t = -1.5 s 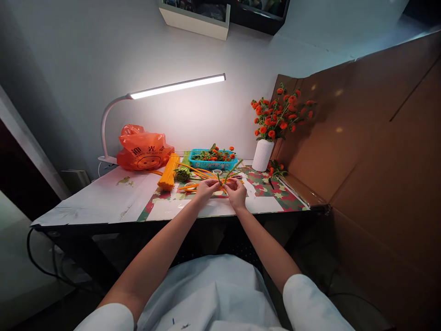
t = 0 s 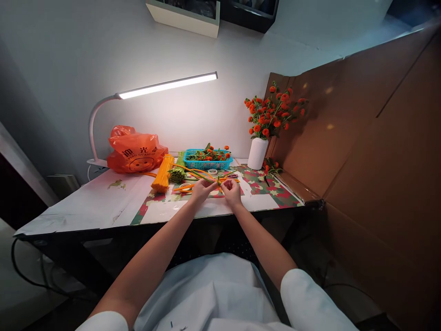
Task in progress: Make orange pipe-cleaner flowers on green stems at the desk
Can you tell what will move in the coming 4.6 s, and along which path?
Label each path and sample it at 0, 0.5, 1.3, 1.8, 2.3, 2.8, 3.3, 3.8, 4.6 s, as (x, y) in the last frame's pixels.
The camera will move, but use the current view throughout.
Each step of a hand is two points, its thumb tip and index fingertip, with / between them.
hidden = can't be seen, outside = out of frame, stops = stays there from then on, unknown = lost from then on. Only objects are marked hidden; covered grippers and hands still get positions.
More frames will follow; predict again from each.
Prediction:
right hand: (221, 184)/(224, 184) (223, 188)/(221, 188) (218, 185)/(217, 184) (217, 183)/(215, 184) (213, 179)/(217, 183) (215, 182)/(215, 181) (219, 177)/(218, 177) (221, 179)/(221, 179) (214, 187)/(219, 184)

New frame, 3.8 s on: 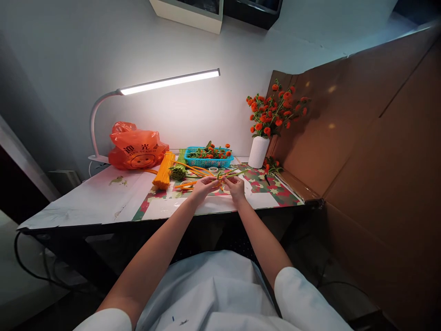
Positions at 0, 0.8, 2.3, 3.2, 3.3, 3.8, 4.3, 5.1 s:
left hand: (220, 181)/(218, 180) (220, 181)/(220, 181) (220, 178)/(220, 181) (219, 179)/(221, 180) (220, 179)/(223, 180) (216, 178)/(215, 180) (215, 178)/(214, 181) (216, 176)/(213, 172)
right hand: (222, 177)/(222, 177) (215, 184)/(219, 182) (221, 185)/(218, 184) (221, 182)/(222, 184) (219, 182)/(222, 184) (219, 183)/(216, 182) (216, 180)/(215, 183) (220, 173)/(219, 174)

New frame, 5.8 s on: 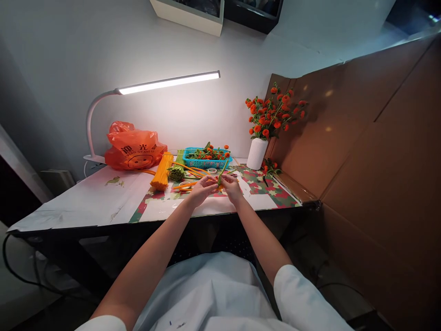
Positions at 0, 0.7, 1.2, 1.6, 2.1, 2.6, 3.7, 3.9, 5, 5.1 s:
right hand: (217, 176)/(217, 179) (221, 181)/(221, 180) (219, 188)/(219, 188) (222, 184)/(225, 181) (217, 187)/(220, 184) (220, 185)/(220, 182) (222, 187)/(220, 188) (218, 184)/(223, 189) (215, 182)/(216, 187) (215, 184)/(217, 188)

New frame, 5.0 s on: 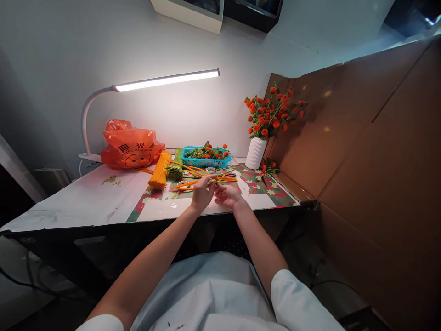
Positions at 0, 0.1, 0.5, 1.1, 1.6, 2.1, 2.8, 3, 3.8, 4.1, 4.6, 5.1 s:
left hand: (214, 182)/(217, 181) (215, 182)/(217, 183) (212, 179)/(210, 182) (213, 179)/(211, 181) (212, 180)/(209, 185) (209, 181)/(207, 186) (216, 181)/(211, 184) (218, 184)/(216, 184) (218, 184)/(214, 186) stops

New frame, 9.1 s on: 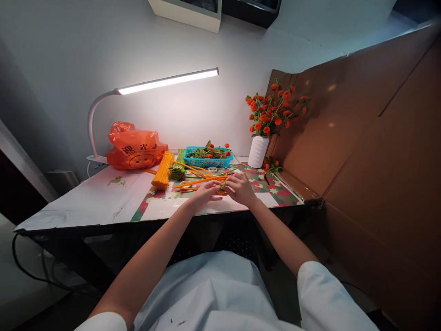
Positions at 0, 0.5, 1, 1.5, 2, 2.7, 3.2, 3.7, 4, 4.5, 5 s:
green and orange pipe-cleaner flower piece: (223, 186) (223, 187) (221, 184) (223, 186) (219, 184) (211, 180) (212, 182) (213, 182) (212, 181) (211, 183) (215, 182)
left hand: (221, 186)/(221, 186) (221, 188)/(220, 186) (220, 187)/(216, 186) (221, 188)/(219, 187) (219, 184)/(216, 183) (211, 177)/(212, 175) (214, 180)/(214, 178) (215, 181)/(214, 180) (213, 179)/(213, 176) (212, 178)/(213, 181) (216, 184)/(214, 183)
right hand: (222, 186)/(223, 189) (223, 189)/(222, 188) (224, 192)/(224, 182) (225, 188)/(224, 188) (221, 183)/(219, 185) (216, 177)/(214, 177) (215, 182)/(215, 183) (216, 180)/(216, 183) (214, 181)/(214, 182) (211, 184)/(211, 182) (215, 181)/(219, 183)

